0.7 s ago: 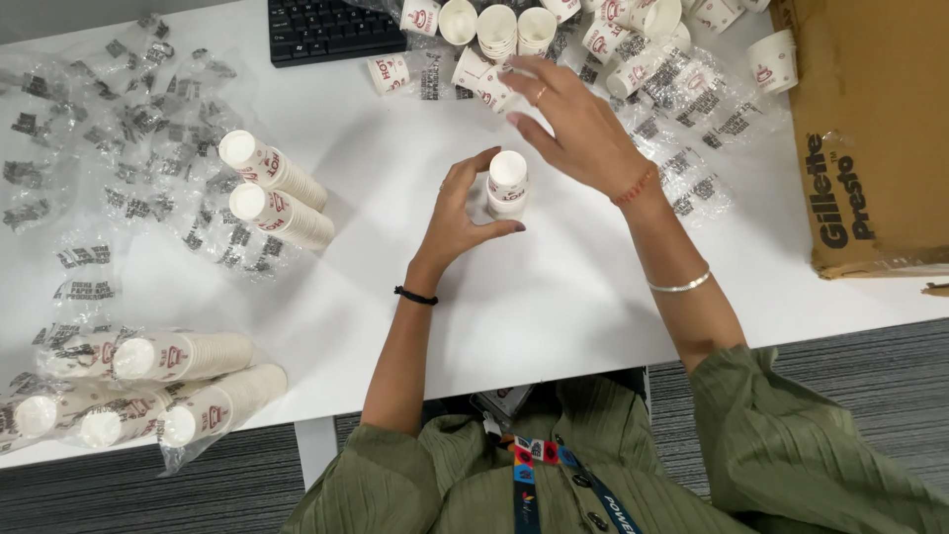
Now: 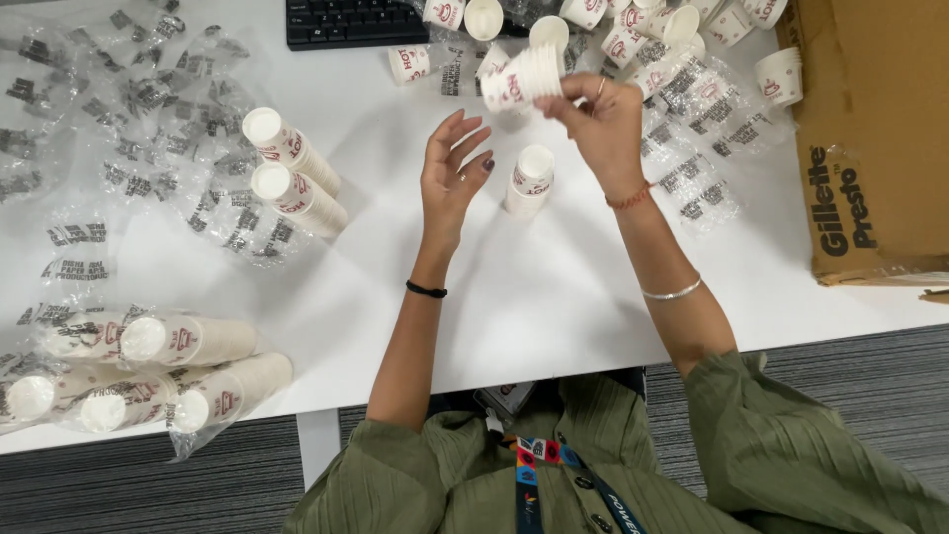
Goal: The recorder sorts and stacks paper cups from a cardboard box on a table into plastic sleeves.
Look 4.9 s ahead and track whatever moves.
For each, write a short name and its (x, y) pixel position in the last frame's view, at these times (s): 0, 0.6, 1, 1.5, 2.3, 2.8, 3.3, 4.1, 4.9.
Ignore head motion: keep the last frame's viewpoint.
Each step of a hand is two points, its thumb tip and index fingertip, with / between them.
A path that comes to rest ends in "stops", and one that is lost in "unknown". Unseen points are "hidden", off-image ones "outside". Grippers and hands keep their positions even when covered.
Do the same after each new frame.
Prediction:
short stack of paper cups: (522, 80) (479, 168) (455, 158) (463, 158) (458, 156) (466, 160) stops
left hand: (489, 161)/(462, 111) (504, 193)/(475, 137) (483, 177)/(450, 125) (497, 181)/(461, 128) (491, 176)/(455, 125) (501, 183)/(469, 131) (497, 185)/(468, 133) (504, 194)/(475, 139) (500, 183)/(474, 134)
right hand: (541, 97)/(544, 92) (497, 211)/(525, 152) (537, 183)/(528, 128) (520, 197)/(508, 120) (546, 183)/(532, 127) (566, 173)/(539, 95) (518, 185)/(509, 137) (504, 201)/(490, 149) (543, 160)/(556, 103)

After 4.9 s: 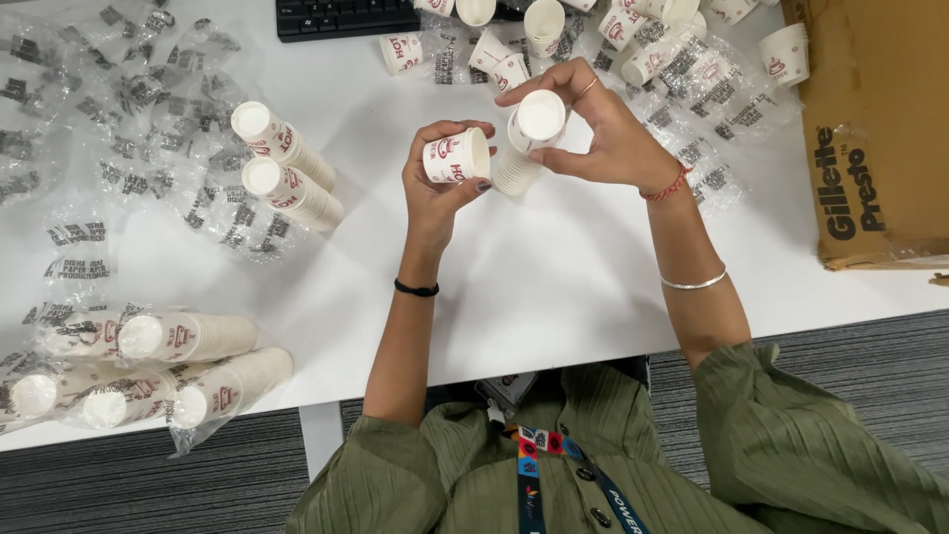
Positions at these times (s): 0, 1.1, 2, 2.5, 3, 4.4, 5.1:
tall stack of paper cups: (517, 166) (517, 166) (499, 169) (402, 232) (429, 209) (464, 179) (464, 179)
clear printed plastic sleeve: hidden hidden hidden hidden (213, 206) (542, 107) (452, 117)
left hand: (492, 177)/(465, 128) (481, 174)/(447, 120) (438, 178)/(429, 125) (219, 185)/(166, 172) (230, 212)/(219, 190) (417, 183)/(434, 167) (431, 177)/(423, 155)
right hand: (534, 153)/(545, 95) (500, 177)/(497, 126) (525, 205)/(505, 149) (432, 263)/(421, 229) (450, 243)/(446, 214) (496, 129)/(493, 110) (499, 162)/(488, 143)

